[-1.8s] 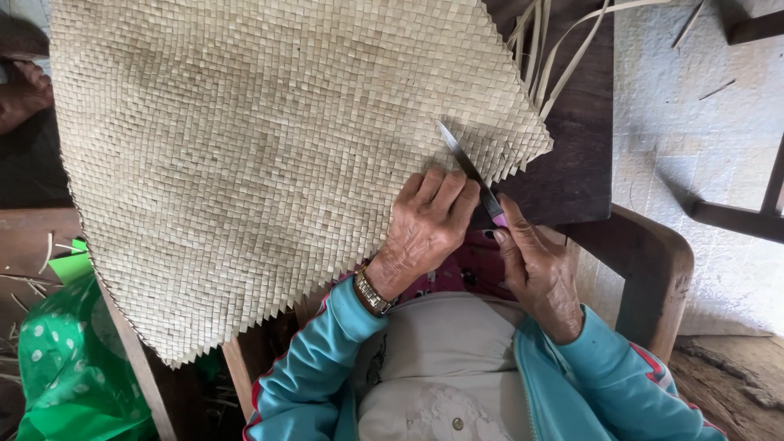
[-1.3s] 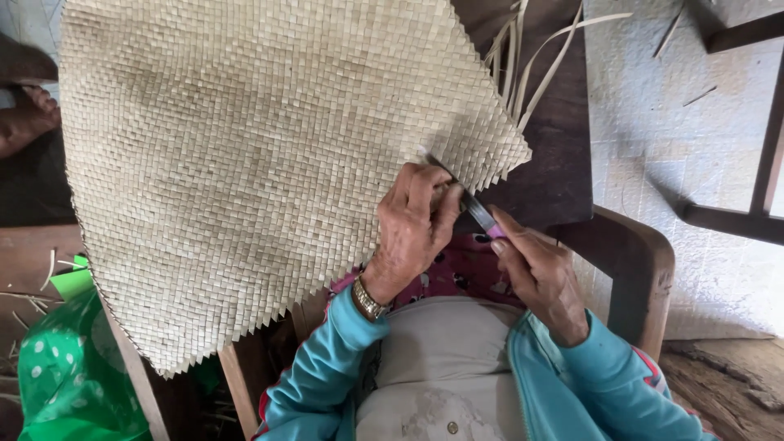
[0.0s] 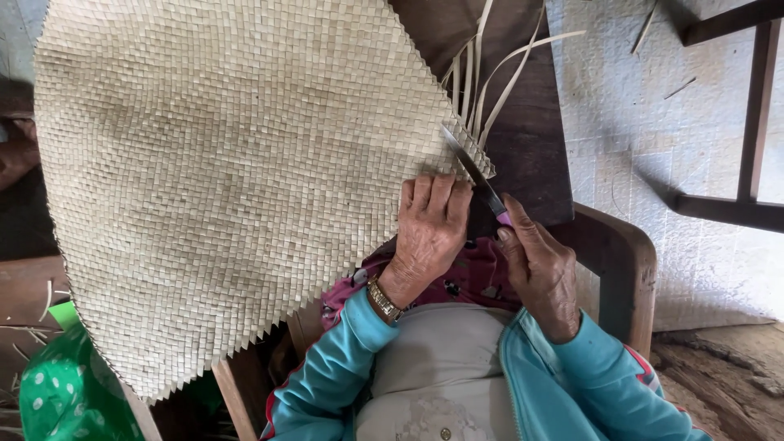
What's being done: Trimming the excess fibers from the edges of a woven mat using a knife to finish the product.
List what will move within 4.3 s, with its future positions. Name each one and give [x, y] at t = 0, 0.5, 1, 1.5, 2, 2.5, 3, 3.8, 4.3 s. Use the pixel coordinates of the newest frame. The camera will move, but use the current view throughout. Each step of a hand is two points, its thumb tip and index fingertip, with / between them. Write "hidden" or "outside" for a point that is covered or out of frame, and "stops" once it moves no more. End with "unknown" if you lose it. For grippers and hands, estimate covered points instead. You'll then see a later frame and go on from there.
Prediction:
knife with purple handle: [484, 186] [478, 188] [478, 192] [478, 190] [496, 199] [505, 241] [504, 248] [493, 212] [478, 200]
left hand: [465, 182]/[466, 184] [460, 183]/[467, 183] [455, 178]/[465, 183] [461, 182]/[468, 185] [457, 207]/[454, 182] [448, 206]/[455, 182] [451, 207]/[458, 187] [459, 189]/[458, 192] [456, 191]/[460, 198]
right hand: [505, 231]/[504, 194] [497, 235]/[495, 198] [499, 238]/[497, 204] [501, 236]/[496, 197] [520, 246]/[519, 209] [540, 297]/[538, 266] [542, 301]/[540, 271] [512, 258]/[510, 223] [500, 249]/[500, 220]

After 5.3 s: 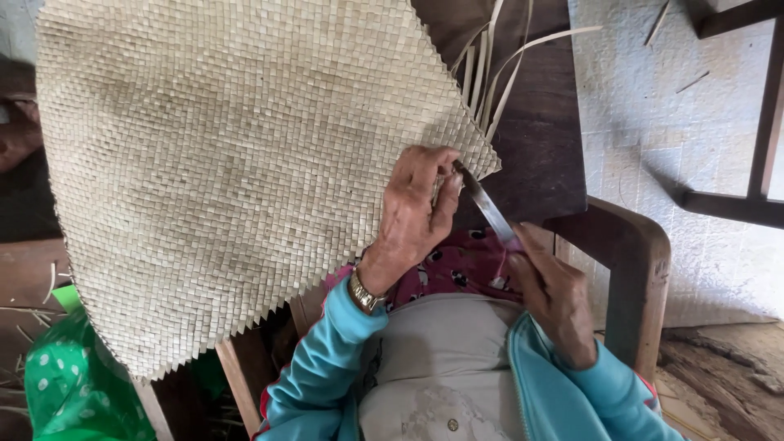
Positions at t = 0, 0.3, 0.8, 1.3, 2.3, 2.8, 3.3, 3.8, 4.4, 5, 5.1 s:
knife with purple handle: [491, 212] [508, 235] [509, 240] [489, 199] [469, 190] [469, 192] [463, 192] [462, 196] stops
left hand: [453, 173]/[462, 155] [456, 204]/[462, 179] [454, 185]/[459, 179] [459, 183]/[463, 187] [461, 179]/[464, 187] [456, 200]/[452, 193] [451, 190]/[450, 199] [447, 186]/[456, 185] [449, 201]/[442, 196] [449, 190]/[449, 197] [447, 190]/[449, 198]
right hand: [514, 263]/[514, 229] [536, 289]/[542, 254] [542, 294]/[542, 256] [509, 245]/[507, 210] [489, 241]/[490, 203] [492, 242]/[490, 207] [484, 240]/[481, 206] [480, 243]/[478, 205] stops

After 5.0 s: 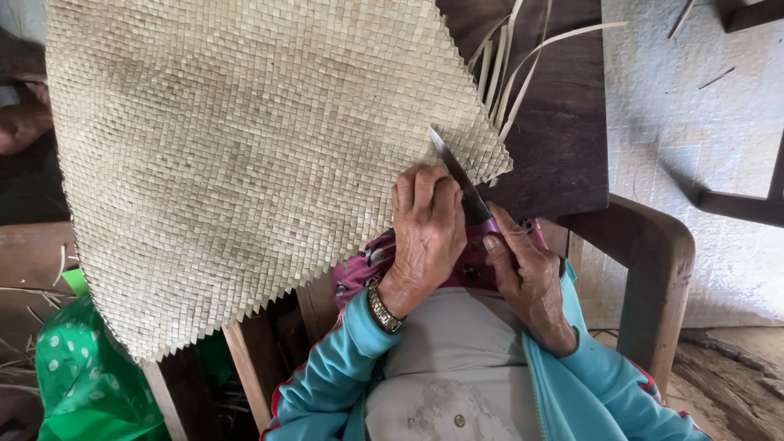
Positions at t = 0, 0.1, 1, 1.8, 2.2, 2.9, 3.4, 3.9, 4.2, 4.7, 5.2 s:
left hand: [458, 185]/[459, 191] [457, 184]/[458, 192] [461, 182]/[459, 188] [467, 188]/[464, 191] [453, 202]/[448, 191] [448, 190]/[447, 196] [450, 192]/[447, 197] [448, 203]/[445, 197] [452, 201]/[449, 198] [444, 194]/[448, 196] [452, 187]/[449, 185]
right hand: [490, 242]/[487, 203] [488, 241]/[486, 202] [489, 242]/[484, 203] [481, 241]/[476, 204] [495, 248]/[496, 209] [492, 247]/[489, 206] [498, 250]/[495, 211] [475, 241]/[475, 200] stops

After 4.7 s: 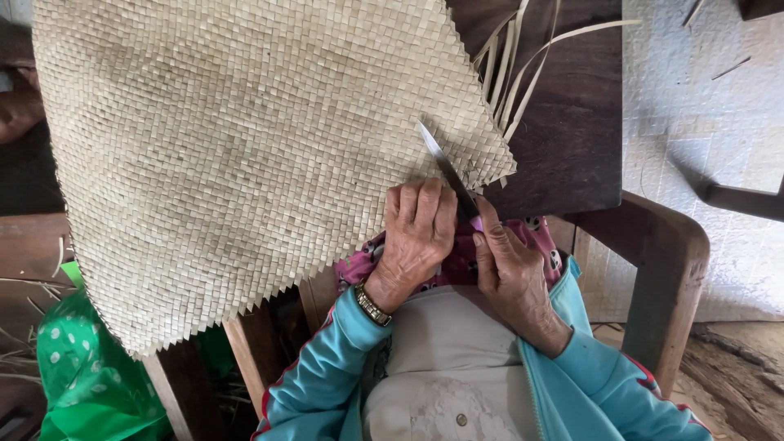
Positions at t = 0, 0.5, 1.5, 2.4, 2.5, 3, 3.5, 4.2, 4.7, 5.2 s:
woven straw mat: [245, 132] [245, 132] [242, 131] [245, 133] [244, 134] [245, 134] [240, 135] [246, 122] [244, 117] [234, 116]
knife with purple handle: [458, 187] [458, 185] [461, 190] [456, 194] [456, 195] [454, 193] [451, 194] [443, 85] [473, 82] [483, 45]
left hand: [446, 189]/[450, 191] [455, 182]/[451, 179] [455, 180]/[452, 178] [441, 196]/[442, 198] [441, 195]/[442, 198] [441, 198]/[441, 198] [429, 193]/[433, 196] [344, 234]/[360, 255] [366, 234]/[393, 239] [346, 264]/[323, 263]
right hand: [477, 235]/[474, 199] [480, 233]/[476, 195] [494, 240]/[484, 205] [480, 244]/[477, 205] [477, 241]/[474, 200] [477, 242]/[476, 201] [478, 242]/[470, 201] [458, 129]/[480, 144] [469, 131]/[515, 159] [482, 127]/[494, 139]

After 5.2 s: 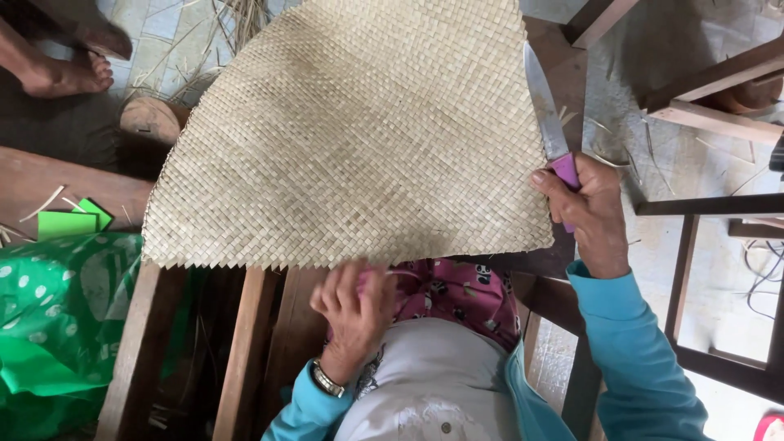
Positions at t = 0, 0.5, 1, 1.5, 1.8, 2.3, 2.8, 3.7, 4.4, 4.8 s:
woven straw mat: [368, 129] [373, 80] [344, 122] [325, 134] [331, 129] [339, 130] [340, 132] [346, 133] [344, 125] [355, 132]
knife with purple handle: [552, 132] [615, 60] [616, 48] [632, 61] [641, 107] [525, 184] [458, 245] [567, 119] [580, 135] [463, 227]
left hand: [390, 270]/[381, 258] [283, 171]/[280, 169] [278, 104]/[283, 105] [349, 216]/[347, 216] [385, 201]/[378, 205] [423, 255]/[415, 244] [420, 243]/[417, 227] [372, 242]/[378, 205] [397, 261]/[379, 219] [441, 228]/[435, 214]
right hand: [539, 180]/[544, 189] [576, 127]/[581, 70] [605, 115]/[579, 121] [619, 110]/[607, 93] [631, 142]/[615, 138] [532, 233]/[529, 204] [470, 284]/[473, 255] [555, 173]/[550, 178] [571, 174]/[581, 166] [478, 264]/[480, 235]

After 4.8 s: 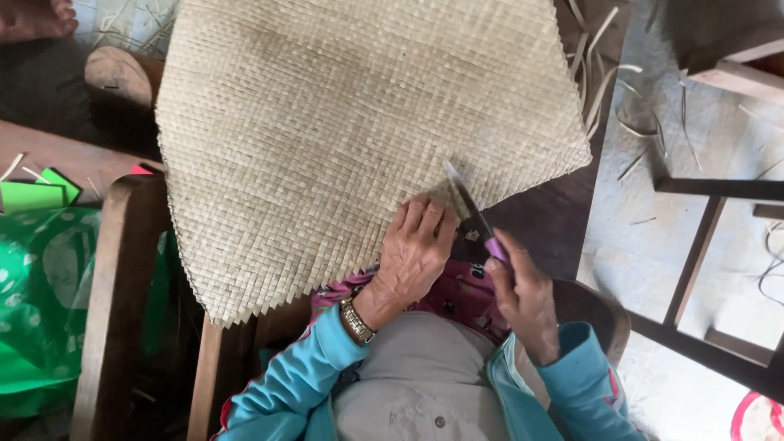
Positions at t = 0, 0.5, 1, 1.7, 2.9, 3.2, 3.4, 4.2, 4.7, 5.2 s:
woven straw mat: [361, 110] [372, 112] [374, 111] [383, 105] [376, 114] [375, 114] [377, 117] [378, 116] [372, 121] [372, 120]
left hand: [454, 222]/[449, 208] [464, 207]/[468, 209] [470, 203]/[474, 202] [480, 202]/[479, 204] [467, 203]/[474, 201] [471, 221]/[475, 200] [467, 215]/[471, 203] [471, 199]/[476, 199] [458, 216]/[461, 206] [460, 208]/[461, 209]
right hand: [491, 262]/[496, 230] [493, 269]/[497, 242] [500, 262]/[507, 237] [498, 259]/[499, 226] [497, 266]/[499, 234] [502, 265]/[506, 235] [495, 266]/[498, 234] [490, 267]/[493, 235] [489, 269]/[491, 238] [481, 274]/[485, 244]

